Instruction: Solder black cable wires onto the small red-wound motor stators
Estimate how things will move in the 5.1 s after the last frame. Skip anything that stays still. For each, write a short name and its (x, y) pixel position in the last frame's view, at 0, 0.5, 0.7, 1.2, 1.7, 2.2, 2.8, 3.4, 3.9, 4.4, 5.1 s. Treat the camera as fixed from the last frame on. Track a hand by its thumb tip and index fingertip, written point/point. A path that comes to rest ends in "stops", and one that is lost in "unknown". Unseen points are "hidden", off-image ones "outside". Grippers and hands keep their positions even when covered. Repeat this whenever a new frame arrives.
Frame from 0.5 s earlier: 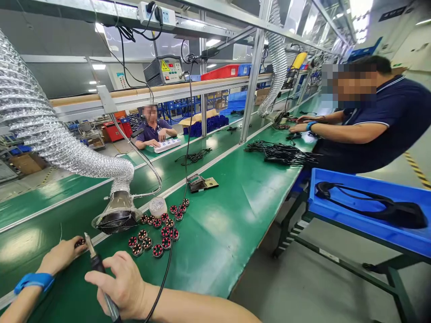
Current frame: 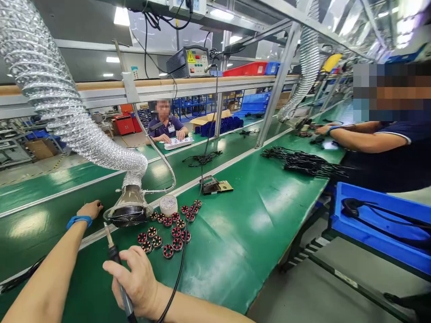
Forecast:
soldering iron: (119, 274) (114, 274) (116, 281) (113, 289) (112, 290) (121, 273) (132, 267) (117, 270) (121, 265) stops
black cable with stators attached: (28, 273) (46, 271) outside outside outside stops
thin solder wire: hidden hidden hidden (32, 244) hidden hidden (35, 262) stops
left hand: (103, 203)/(100, 203) (62, 246)/(49, 263) (60, 266)/(37, 266) (35, 280)/(28, 273) unknown
right hand: (118, 276)/(104, 263) (117, 279)/(99, 271) (115, 276)/(96, 271) (108, 285)/(93, 278) (106, 288)/(91, 281) (126, 272)/(110, 270) (139, 272)/(119, 264) (117, 285)/(101, 269) (119, 282)/(105, 263) (116, 281)/(106, 262) (115, 284)/(107, 264)

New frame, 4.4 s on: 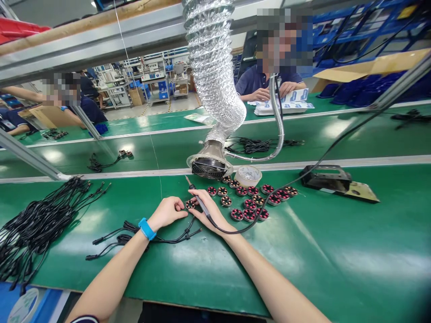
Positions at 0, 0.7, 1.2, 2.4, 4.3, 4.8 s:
left hand: (188, 213)/(184, 211) (189, 201)/(182, 207) (186, 198)/(181, 205) (189, 206)/(186, 210) unknown

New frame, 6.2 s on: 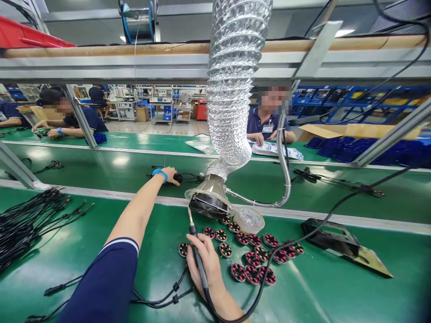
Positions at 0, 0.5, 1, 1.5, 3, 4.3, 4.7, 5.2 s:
soldering iron: (197, 253) (197, 254) (195, 257) (195, 259) (202, 258) (203, 257) (198, 256) (208, 256)
black split cable: (137, 298) (137, 298) (137, 298) (137, 298) (97, 297) (106, 292) stops
black bundled cable: (178, 177) (157, 188) (35, 268) outside hidden hidden hidden hidden
thin solder wire: (150, 175) (143, 164) (54, 174) (114, 208) (153, 199) (160, 206) (161, 205) (155, 200)
left hand: (179, 186)/(176, 175) (157, 197)/(151, 191) (43, 274)/(29, 266) (104, 276)/(127, 247) (181, 261)/(178, 261) (185, 263)/(181, 270) (182, 258)/(178, 265) (177, 244)/(173, 248)
right hand: (194, 247)/(187, 236) (191, 247)/(186, 237) (187, 250)/(184, 237) (187, 251)/(183, 240) (186, 253)/(185, 238) (188, 256)/(190, 242) (188, 256)/(186, 247) (199, 246)/(194, 235)

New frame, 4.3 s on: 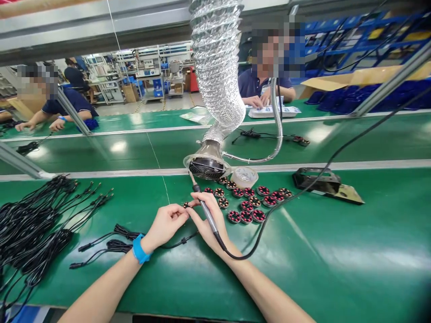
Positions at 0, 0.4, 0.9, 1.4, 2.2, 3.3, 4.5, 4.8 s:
soldering iron: (204, 206) (200, 206) (208, 206) (212, 209) (212, 208) (194, 207) (215, 212) (214, 212)
left hand: (190, 214)/(187, 220) (187, 211)/(184, 217) (182, 202)/(179, 206) (182, 202)/(179, 207) (182, 201)/(179, 207) (184, 206)/(182, 211) stops
right hand: (192, 208)/(192, 196) (191, 209)/(189, 201) (201, 199)/(196, 192) (202, 202)/(196, 205) (202, 201)/(196, 204) (189, 205)/(182, 196) (202, 205)/(196, 209) (201, 206)/(195, 209)

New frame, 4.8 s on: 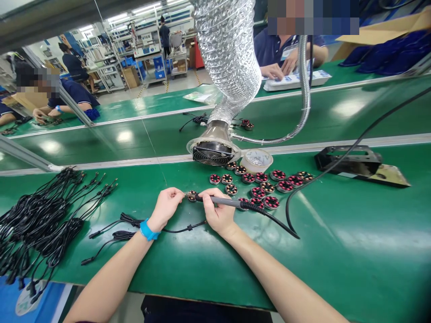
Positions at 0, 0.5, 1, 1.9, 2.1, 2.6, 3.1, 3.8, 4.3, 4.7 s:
soldering iron: (220, 200) (221, 200) (222, 200) (222, 200) (222, 200) (221, 200) (202, 195) (197, 197) (195, 198) (199, 196)
red-wound motor stator: (193, 196) (193, 196) (193, 196) (193, 196) (193, 196) (193, 196) (191, 196) (189, 196) (185, 200) (191, 194)
right hand: (205, 194)/(199, 198) (207, 193)/(201, 196) (209, 193)/(202, 197) (208, 193)/(202, 198) (208, 193)/(202, 198) (208, 193)/(201, 196) (195, 191)/(189, 180) (192, 195)/(185, 185) (191, 198)/(182, 188) (194, 198)/(187, 186)

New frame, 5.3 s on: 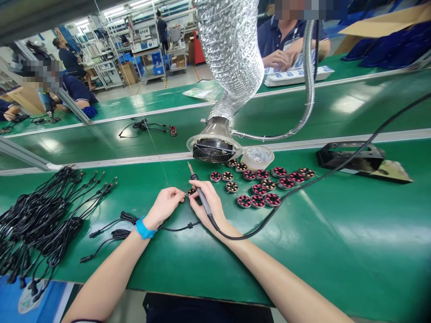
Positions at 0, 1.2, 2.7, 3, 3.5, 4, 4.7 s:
soldering iron: (201, 195) (221, 204) (199, 193) (200, 193) (222, 197) (201, 193) (199, 194)
right hand: (194, 197)/(189, 183) (208, 196)/(201, 203) (193, 197)/(188, 182) (194, 197)/(189, 182) (212, 190)/(205, 193) (195, 194)/(189, 180) (195, 195)/(188, 182)

